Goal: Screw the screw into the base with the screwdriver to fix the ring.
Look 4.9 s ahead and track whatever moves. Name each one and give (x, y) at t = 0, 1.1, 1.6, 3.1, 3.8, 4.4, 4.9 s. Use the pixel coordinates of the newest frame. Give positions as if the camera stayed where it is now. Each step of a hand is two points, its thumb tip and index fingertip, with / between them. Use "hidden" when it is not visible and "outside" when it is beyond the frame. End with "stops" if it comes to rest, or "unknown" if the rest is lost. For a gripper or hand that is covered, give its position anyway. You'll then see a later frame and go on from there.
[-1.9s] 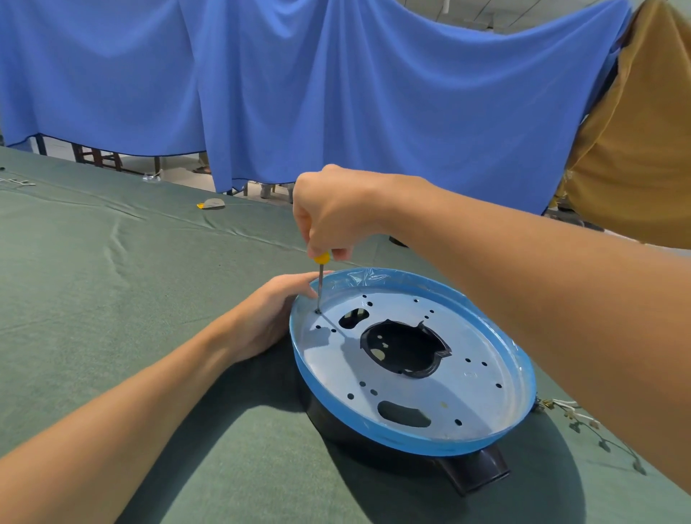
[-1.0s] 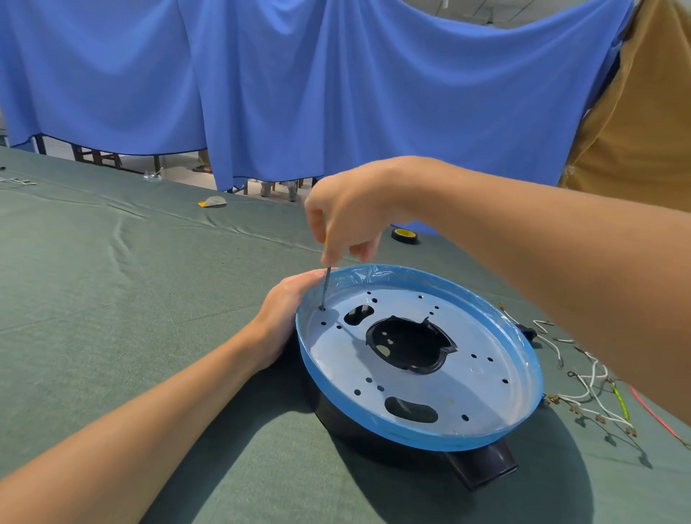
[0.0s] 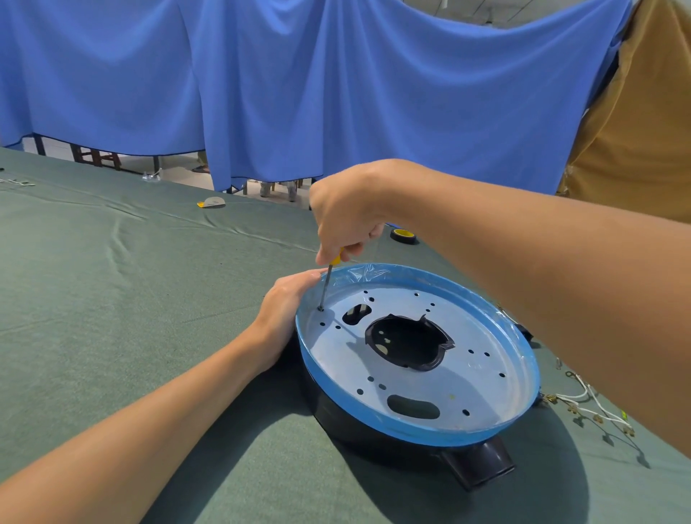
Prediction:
right hand: (317, 256)/(342, 252) (310, 223)/(303, 208) (315, 227)/(304, 202) (325, 208)/(319, 202) (322, 221)/(327, 215) (327, 232)/(323, 199) (310, 227)/(326, 196)

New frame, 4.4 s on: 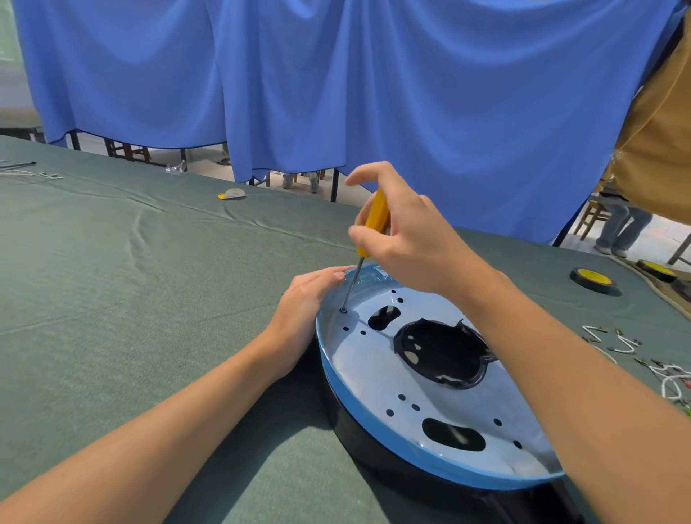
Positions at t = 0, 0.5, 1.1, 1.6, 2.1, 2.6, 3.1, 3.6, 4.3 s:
yellow-handled screwdriver: (364, 250) (366, 248) (360, 247) (361, 250) (390, 247) (374, 286) (369, 285) (366, 286) (374, 290)
left hand: (344, 273)/(371, 270) (346, 270)/(380, 269) (345, 270)/(376, 271) (346, 270)/(376, 274) (339, 262)/(375, 284) (334, 256)/(372, 287) stops
right hand: (353, 225)/(348, 188) (333, 219)/(351, 185) (336, 214)/(341, 183) (326, 223)/(353, 194) (366, 263)/(353, 270) (348, 305)/(337, 306) (351, 304)/(337, 309) (339, 299)/(348, 309) (352, 303)/(340, 307)

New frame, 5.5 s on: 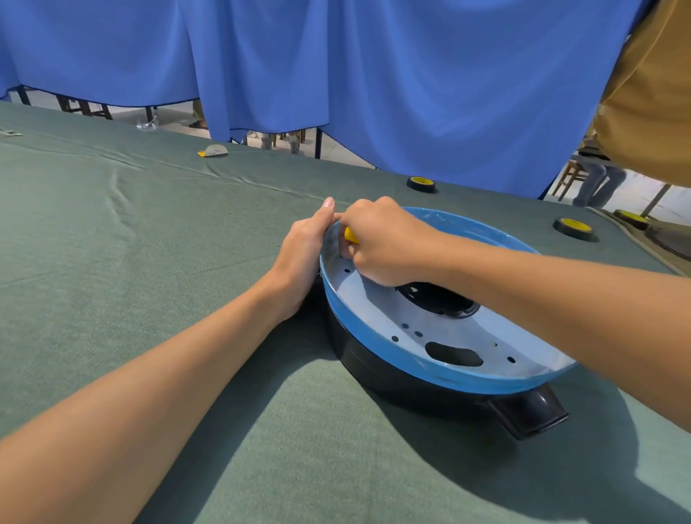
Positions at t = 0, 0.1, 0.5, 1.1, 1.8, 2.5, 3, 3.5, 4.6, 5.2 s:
yellow-handled screwdriver: (351, 234) (343, 232) (361, 233) (357, 233) (392, 260) (374, 184) (368, 184) (357, 189) stops
left hand: (333, 201)/(361, 244) (331, 201)/(359, 241) (331, 199)/(351, 246) (334, 202)/(363, 244) (340, 209)/(366, 241) (343, 221)/(370, 224) (341, 227)/(373, 223) (343, 224)/(368, 224) (348, 223)/(364, 233) (340, 228)/(369, 230)
right hand: (348, 243)/(353, 249) (346, 242)/(354, 243) (347, 249)/(340, 255) (341, 247)/(351, 251) (339, 234)/(345, 240) (366, 142)/(379, 130) (364, 141)/(373, 130) (330, 157)/(343, 144) (339, 165)/(354, 160) (333, 153)/(348, 137)

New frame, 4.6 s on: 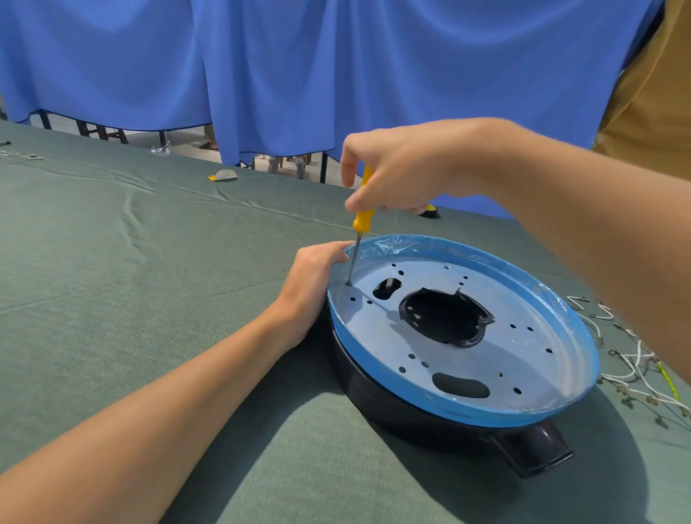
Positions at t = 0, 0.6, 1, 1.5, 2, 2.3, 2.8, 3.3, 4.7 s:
left hand: (353, 252)/(368, 260) (345, 255)/(373, 258) (344, 257)/(382, 253) (343, 256)/(373, 255) (344, 257)/(370, 250) (343, 257)/(370, 249) (341, 258)/(371, 253) (342, 256)/(369, 250) (344, 256)/(375, 251)
right hand: (345, 198)/(359, 192) (339, 186)/(354, 171) (335, 200)/(354, 178) (334, 190)/(357, 176) (341, 204)/(350, 195) (344, 208)/(355, 190) (325, 189)/(357, 178) (344, 201)/(355, 189) (336, 194)/(357, 184)

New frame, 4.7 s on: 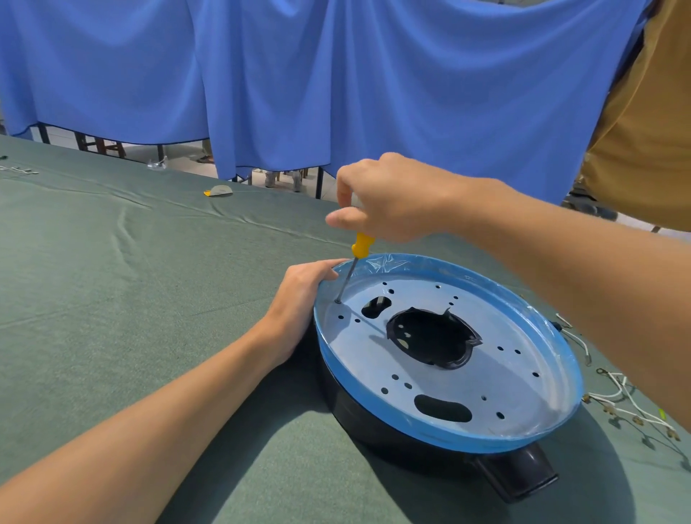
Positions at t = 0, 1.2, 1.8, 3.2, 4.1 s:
yellow-handled screwdriver: (363, 245) (354, 242) (356, 244) (391, 253) (536, 276)
left hand: (334, 275)/(366, 270) (333, 277)/(363, 268) (334, 275)/(367, 269) (333, 282)/(346, 289) (342, 299)/(341, 305)
right hand: (326, 215)/(347, 205) (341, 224)/(340, 201) (334, 231)/(344, 210) (379, 264)/(429, 270) (533, 271)/(528, 318)

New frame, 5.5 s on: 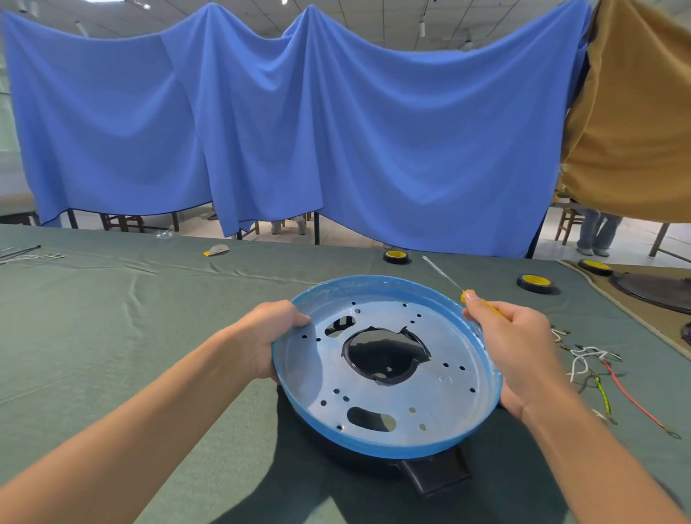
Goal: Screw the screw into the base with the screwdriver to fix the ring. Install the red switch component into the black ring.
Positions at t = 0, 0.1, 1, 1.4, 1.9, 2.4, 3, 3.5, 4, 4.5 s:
yellow-handled screwdriver: (469, 296) (465, 295) (513, 281) (515, 278) (427, 305) (416, 314) (407, 313) (424, 315) (474, 328) (440, 368)
round blue base with black ring: (385, 370) (381, 365) (343, 258) (343, 305) (328, 361) (323, 365) (325, 370) (319, 356) (322, 351) (334, 345)
left hand: (306, 326)/(306, 330) (303, 320)/(302, 324) (302, 202)/(302, 182) (342, 287)/(336, 297) (309, 379)/(316, 371) (324, 422)/(306, 388) (267, 338)/(233, 334) (258, 333)/(266, 335) (266, 311)/(273, 319) (268, 315)/(282, 316)
right hand: (466, 291)/(465, 325) (465, 291)/(462, 324) (515, 275)/(503, 290) (517, 273)/(504, 285) (426, 302)/(414, 326) (416, 310)/(404, 330) (407, 309)/(397, 330) (422, 310)/(416, 341) (469, 318)/(484, 359) (446, 360)/(455, 373)

